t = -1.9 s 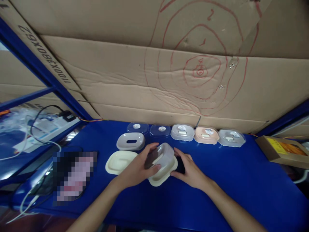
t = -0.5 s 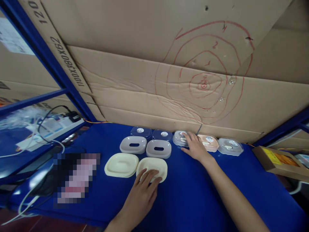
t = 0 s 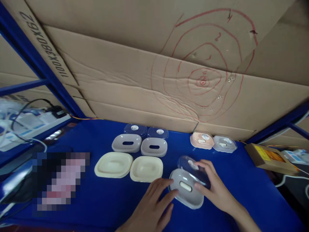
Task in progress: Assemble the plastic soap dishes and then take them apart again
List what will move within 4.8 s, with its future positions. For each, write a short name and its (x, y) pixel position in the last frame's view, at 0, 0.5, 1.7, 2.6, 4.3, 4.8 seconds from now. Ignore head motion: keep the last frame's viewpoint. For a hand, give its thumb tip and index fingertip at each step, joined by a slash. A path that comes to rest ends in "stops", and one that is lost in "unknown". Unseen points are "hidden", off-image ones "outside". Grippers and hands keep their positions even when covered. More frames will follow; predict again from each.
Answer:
clear soap dish lid: (193, 168) (176, 137) stops
clear soap dish lid: (203, 139) (203, 139) (203, 139) (206, 156) (198, 141) (198, 141)
gray slotted soap tray: (186, 188) (179, 206) (190, 170) (177, 153) stops
peach slotted soap tray: (202, 141) (202, 141) (202, 141) (204, 159) hidden (195, 198)
cream soap dish base: hidden hidden (178, 204) (172, 175) stops
left hand: (167, 202)/(179, 192) (172, 220)/(175, 212) (171, 216)/(176, 215) (166, 190)/(173, 182) unknown
right hand: (194, 180)/(193, 163) (178, 145)/(176, 137) (193, 183)/(188, 170) (203, 167)/(203, 154) (196, 189)/(193, 163) (197, 217)/(196, 183)

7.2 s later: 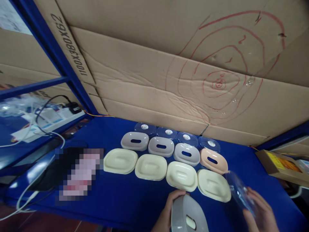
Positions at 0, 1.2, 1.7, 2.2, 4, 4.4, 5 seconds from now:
clear soap dish lid: (240, 193) (231, 149) stops
gray slotted soap tray: (189, 218) (189, 211) (184, 209) (253, 202) (241, 166) stops
cream soap dish base: hidden hidden (174, 209) (186, 214) hidden (241, 187) (242, 187)
left hand: outside/(183, 194) (174, 227)/(179, 189) (166, 210)/(177, 188) (172, 204)/(180, 192) (175, 216)/(179, 206) (134, 179)/(132, 163) (139, 178)/(137, 162)

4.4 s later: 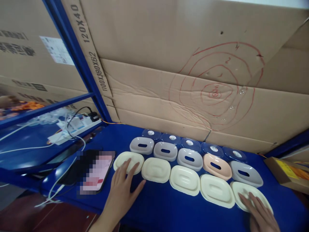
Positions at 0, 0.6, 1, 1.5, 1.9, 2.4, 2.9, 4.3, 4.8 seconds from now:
clear soap dish lid: (151, 135) (151, 135) (151, 135) (151, 135) (151, 135) (151, 135) (151, 135) (151, 136) (141, 156)
gray slotted soap tray: (142, 146) (142, 146) (142, 146) (142, 146) (142, 146) (146, 145) (136, 160) (143, 157) (143, 157)
cream soap dish base: (128, 163) (132, 161) (132, 162) (132, 163) (134, 163) (141, 164) (141, 164) hidden hidden
left hand: (142, 179)/(140, 164) (146, 179)/(145, 164) (148, 177)/(146, 163) (148, 177)/(146, 163) (144, 169)/(142, 158) (148, 152)/(147, 137) (140, 166)/(132, 149) (154, 142)/(153, 132) (143, 161)/(140, 149)
right hand: (249, 215)/(241, 196) (236, 210)/(238, 192) (235, 208)/(237, 190) (160, 209)/(155, 186) outside/(149, 224) (147, 231)/(150, 223) outside/(151, 225) outside/(148, 223) outside/(150, 227)

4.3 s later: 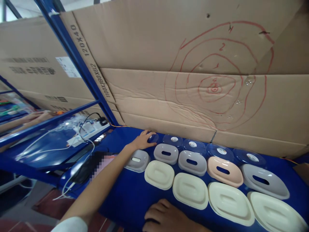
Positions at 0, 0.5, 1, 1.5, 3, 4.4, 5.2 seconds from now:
clear soap dish lid: (153, 137) (139, 159) (139, 157) (137, 156) stops
left hand: (155, 144)/(155, 134) (141, 164)/(139, 152) (143, 163)/(140, 152) (141, 161)/(136, 151) (142, 163)/(133, 150) (143, 166)/(135, 151) (173, 153)/(169, 140)

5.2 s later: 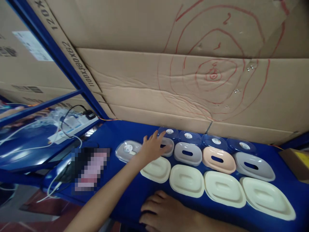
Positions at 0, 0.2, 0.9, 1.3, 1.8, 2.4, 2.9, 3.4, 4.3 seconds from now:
clear soap dish lid: (168, 133) (168, 133) (168, 133) (168, 133) (168, 133) (168, 133) (168, 138) (163, 160) (160, 165)
gray slotted soap tray: (164, 146) (164, 148) (162, 147) (159, 164) (159, 168) (159, 171) stops
left hand: (169, 147)/(165, 133) (172, 146)/(167, 132) (168, 154)/(164, 136) (163, 172)/(162, 152) (163, 178)/(161, 155) (165, 172)/(163, 154) (170, 146)/(170, 132) (157, 173)/(171, 153) (161, 180)/(167, 157)

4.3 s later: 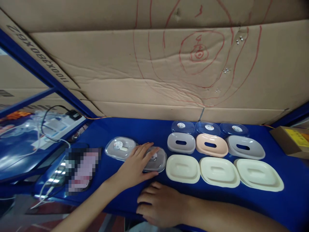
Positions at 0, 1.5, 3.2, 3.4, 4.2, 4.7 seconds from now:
clear soap dish lid: (120, 147) (124, 121) (129, 121) stops
clear soap dish lid: (153, 157) (150, 122) stops
gray slotted soap tray: (121, 150) (124, 124) (130, 123) stops
gray slotted soap tray: (153, 162) (150, 125) stops
gray slotted soap tray: (181, 143) (181, 143) (180, 161) (174, 157) (171, 159) (168, 159)
left hand: (155, 171)/(159, 149) (148, 128)/(142, 118) (178, 176)/(182, 154) (172, 174)/(176, 150) (170, 171)/(176, 155) (189, 138)/(191, 124)

